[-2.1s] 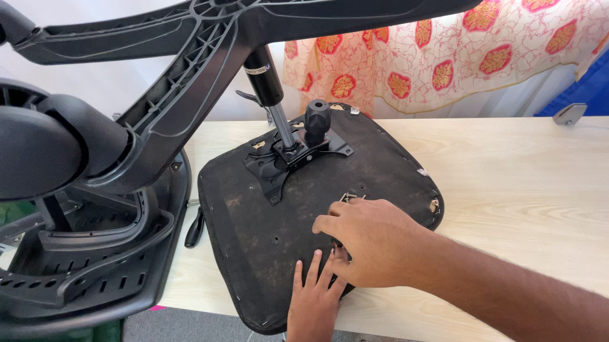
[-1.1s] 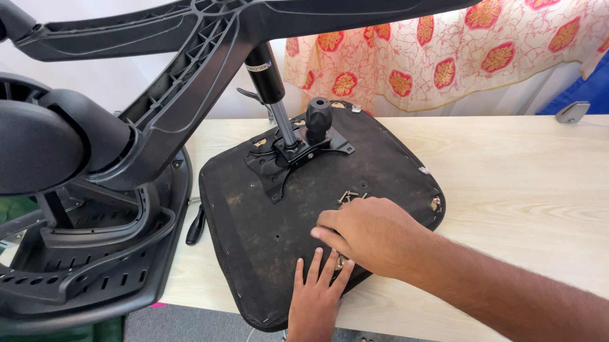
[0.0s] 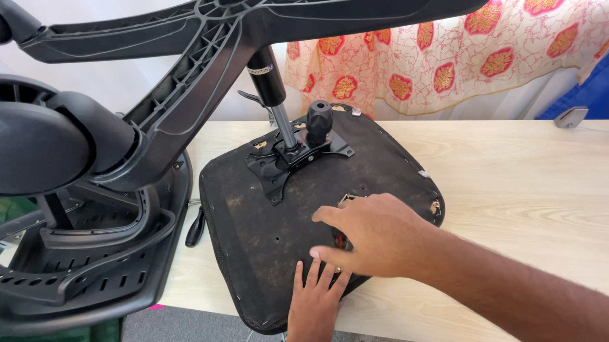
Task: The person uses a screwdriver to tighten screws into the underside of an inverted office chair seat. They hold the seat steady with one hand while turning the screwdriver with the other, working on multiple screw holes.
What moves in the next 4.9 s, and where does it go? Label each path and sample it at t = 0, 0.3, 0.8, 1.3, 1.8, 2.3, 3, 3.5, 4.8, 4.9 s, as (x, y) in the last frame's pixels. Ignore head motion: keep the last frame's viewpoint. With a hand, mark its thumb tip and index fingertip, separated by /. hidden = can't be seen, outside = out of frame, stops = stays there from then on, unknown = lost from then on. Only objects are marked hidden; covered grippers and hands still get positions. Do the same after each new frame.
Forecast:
right hand: (330, 254)/(330, 227) (331, 256)/(304, 222) (338, 258)/(333, 231) (328, 246)/(339, 242) (341, 234)/(322, 213) (330, 243)/(310, 221) (332, 241)/(337, 226) (324, 257)/(318, 235) (327, 245)/(349, 235) (337, 241)/(335, 216)

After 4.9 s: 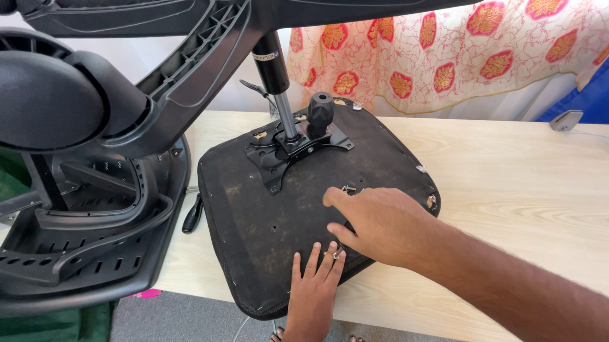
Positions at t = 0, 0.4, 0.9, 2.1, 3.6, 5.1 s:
black and red screwdriver: (347, 227) (342, 225) hidden hidden hidden (332, 234)
right hand: (335, 230)/(334, 205) (327, 234)/(345, 225) (339, 229)/(318, 214) (318, 228)/(320, 213) (319, 225)/(321, 212) (334, 248)/(321, 231)

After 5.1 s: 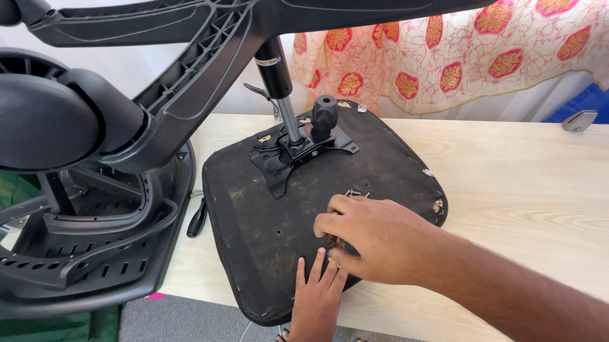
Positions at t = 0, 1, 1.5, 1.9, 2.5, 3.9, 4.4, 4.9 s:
black and red screwdriver: (336, 241) (342, 239) (346, 236) (344, 232) (353, 240) (349, 241) (348, 238) (348, 244)
right hand: (339, 256)/(325, 238) (340, 248)/(318, 226) (332, 244)/(328, 228) (338, 242)/(330, 194) (344, 244)/(337, 221) (339, 251)/(339, 222) (351, 245)/(340, 211) (347, 255)/(337, 217)

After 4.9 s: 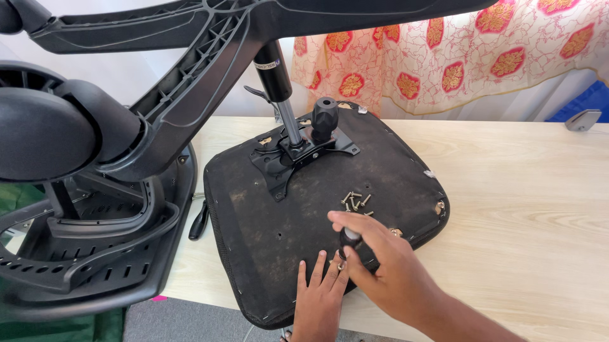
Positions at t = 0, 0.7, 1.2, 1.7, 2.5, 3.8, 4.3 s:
black and red screwdriver: (347, 244) (347, 251) (339, 254) (338, 253) (339, 253) (332, 255) (338, 248)
right hand: (347, 255)/(336, 217) (340, 264)/(335, 228) (329, 270)/(324, 227) (328, 265)/(322, 225) (340, 265)/(327, 232) (319, 267)/(316, 232) (329, 259)/(322, 221)

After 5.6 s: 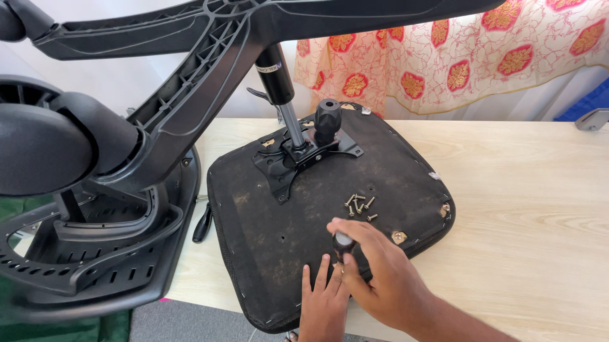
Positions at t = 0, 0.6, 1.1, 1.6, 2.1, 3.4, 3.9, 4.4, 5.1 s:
right hand: (343, 259)/(338, 224) (329, 262)/(328, 225) (332, 258)/(327, 221) (347, 248)/(346, 215) (348, 254)/(345, 212) (346, 256)/(334, 219) (341, 265)/(328, 227) (343, 271)/(326, 240) (345, 256)/(337, 222)

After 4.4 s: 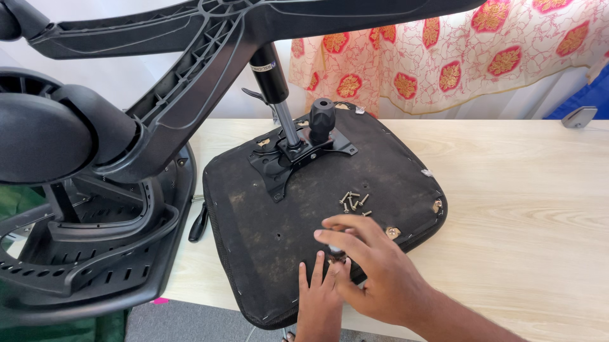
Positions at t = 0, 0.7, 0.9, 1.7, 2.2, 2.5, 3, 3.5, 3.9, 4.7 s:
black and red screwdriver: (336, 252) (335, 239) (342, 252) (398, 208) (436, 194) (442, 195) (435, 198) (429, 193) (425, 194) (405, 194)
left hand: (345, 287)/(346, 259) (342, 288)/(344, 262) (343, 289)/(346, 261) (338, 262)/(323, 240) (344, 261)/(331, 235) (355, 266)/(329, 239) (356, 268)/(323, 236) stops
right hand: (340, 268)/(324, 237) (342, 253)/(335, 219) (330, 256)/(332, 232) (407, 198)/(416, 171) (446, 183)/(459, 165) (449, 182)/(463, 164) (437, 188)/(446, 171) (423, 189)/(449, 162) (414, 189)/(438, 166) (404, 199)/(406, 168)

